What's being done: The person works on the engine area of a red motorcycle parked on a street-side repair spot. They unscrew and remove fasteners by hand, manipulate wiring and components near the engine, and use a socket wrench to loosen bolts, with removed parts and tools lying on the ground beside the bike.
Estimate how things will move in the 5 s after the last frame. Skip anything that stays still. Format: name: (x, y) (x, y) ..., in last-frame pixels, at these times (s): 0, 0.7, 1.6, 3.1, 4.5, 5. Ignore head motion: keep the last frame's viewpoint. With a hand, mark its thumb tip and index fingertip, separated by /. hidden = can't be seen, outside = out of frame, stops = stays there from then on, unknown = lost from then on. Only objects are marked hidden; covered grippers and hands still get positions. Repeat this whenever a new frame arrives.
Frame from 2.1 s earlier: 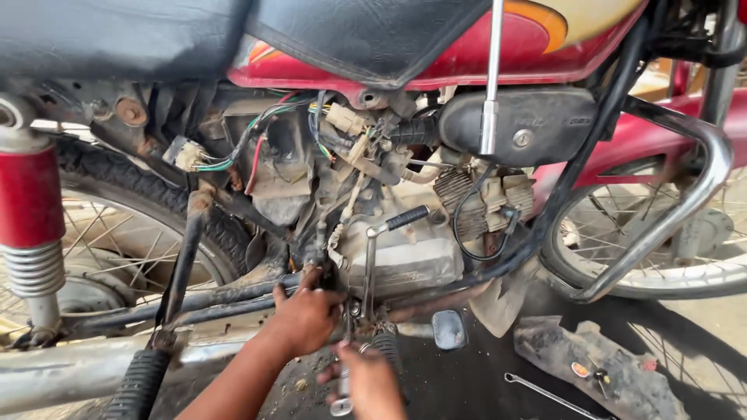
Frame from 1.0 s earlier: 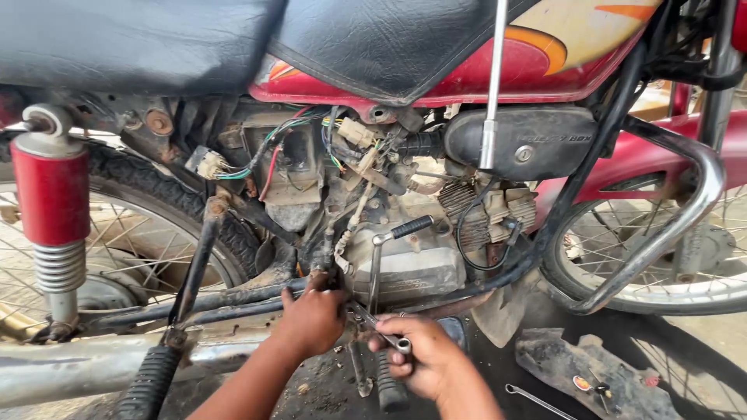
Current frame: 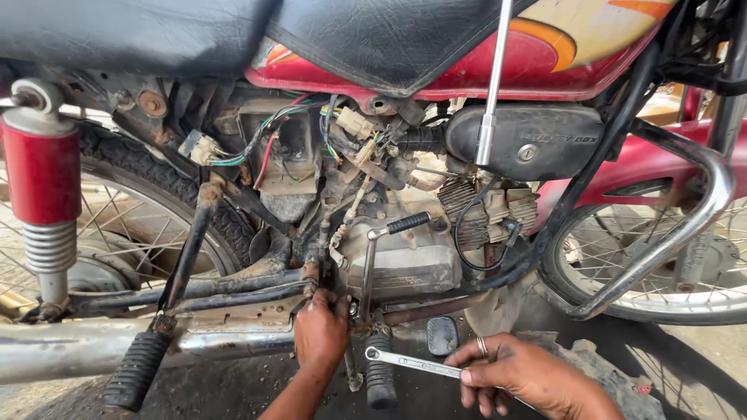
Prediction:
silver ring spanner: (427, 366) (516, 382) hidden hidden hidden hidden
right hand: (465, 368)/(450, 365) (532, 381)/(528, 377) (452, 397)/(452, 390) (357, 352)/(362, 333) (359, 346)/(365, 337) (361, 346)/(365, 338)

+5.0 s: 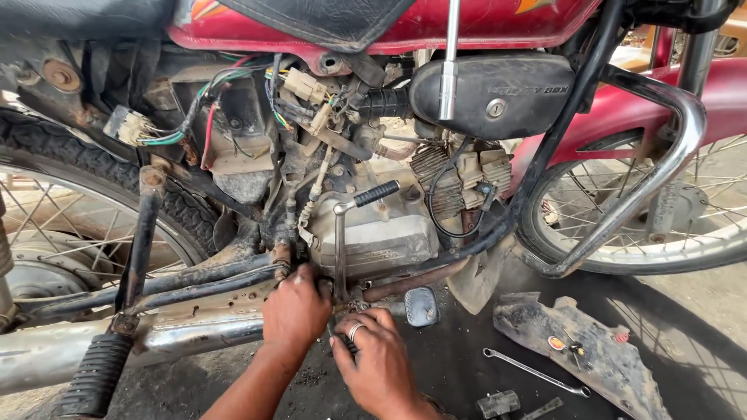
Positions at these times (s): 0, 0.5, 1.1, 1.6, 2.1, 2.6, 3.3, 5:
chrome kick-start lever with black rubber grip: (340, 228) (340, 228) (340, 228) (340, 228) (333, 235) (302, 256) (366, 305) hidden
left hand: (322, 279)/(307, 281) (318, 279)/(301, 285) (302, 279)/(291, 283) (301, 414)/(300, 403) (310, 300)/(305, 282) (314, 303)/(319, 288) (300, 317)/(311, 313) unknown
right hand: (334, 340)/(339, 330) (331, 341)/(337, 332) (334, 335)/(341, 326) (357, 300)/(359, 292) (324, 240)/(326, 237) (271, 237)/(283, 251) (328, 268)/(337, 296) unknown

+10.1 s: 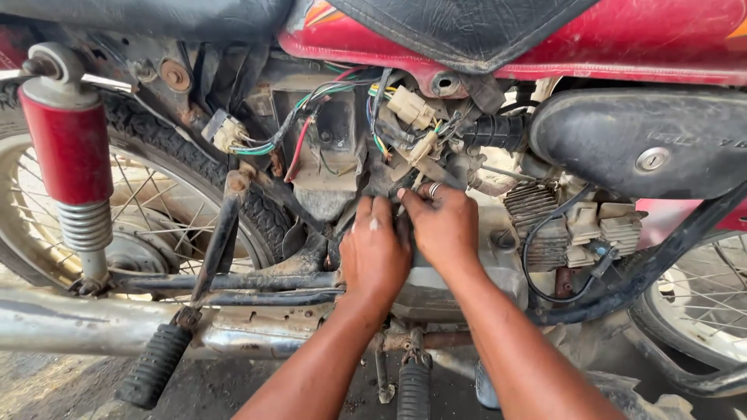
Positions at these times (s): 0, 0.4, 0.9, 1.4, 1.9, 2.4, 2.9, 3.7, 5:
right hand: (405, 190)/(416, 199) (405, 192)/(415, 199) (412, 196)/(412, 207) (414, 202)/(413, 214) (417, 203)/(416, 214) stops

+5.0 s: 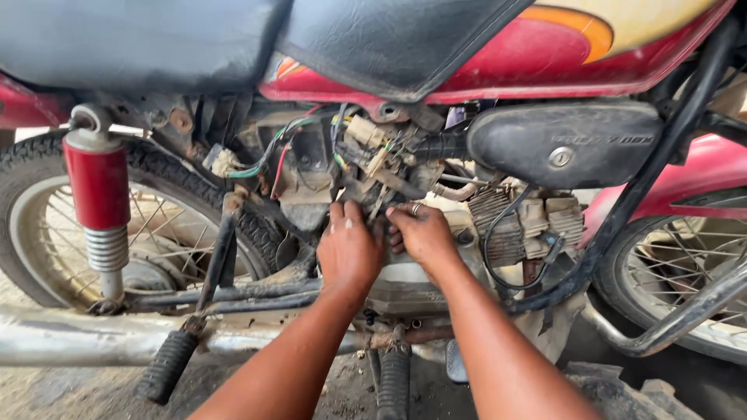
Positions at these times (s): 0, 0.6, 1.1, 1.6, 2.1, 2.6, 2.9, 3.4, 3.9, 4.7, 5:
left hand: (379, 218)/(358, 215) (376, 220)/(359, 217) (380, 220)/(361, 216) (376, 224)/(358, 218) (381, 232)/(362, 216) (376, 234)/(361, 213) (371, 245)/(359, 227) (377, 229)/(359, 223) (377, 228)/(363, 218) stops
right hand: (389, 209)/(387, 219) (387, 212)/(386, 221) (388, 210)/(387, 217) (387, 211)/(385, 218) (382, 209)/(381, 216) (378, 205)/(380, 214) (370, 206)/(385, 214) (374, 203)/(381, 207) (375, 199)/(382, 204) (379, 198)/(378, 210) (379, 199)/(378, 211)

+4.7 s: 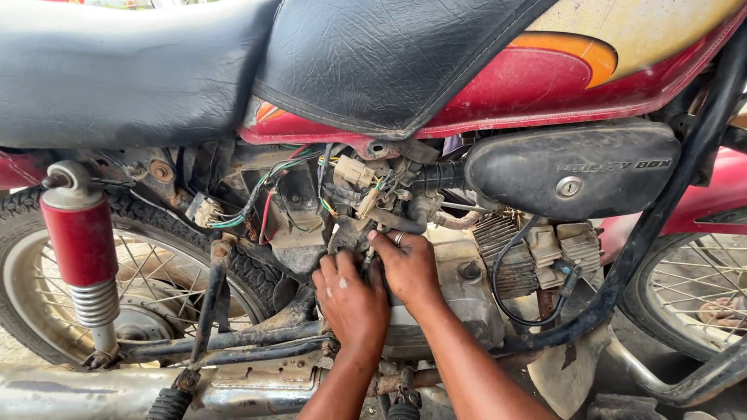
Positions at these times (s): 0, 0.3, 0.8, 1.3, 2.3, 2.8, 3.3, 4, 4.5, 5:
left hand: (374, 263)/(357, 263) (375, 263)/(357, 258) (378, 268)/(358, 261) (376, 261)/(357, 260) (375, 259)/(359, 256) (386, 280)/(357, 257) (382, 287)/(362, 268) (388, 298)/(365, 272) (385, 295)/(364, 265) (377, 272)/(360, 253)

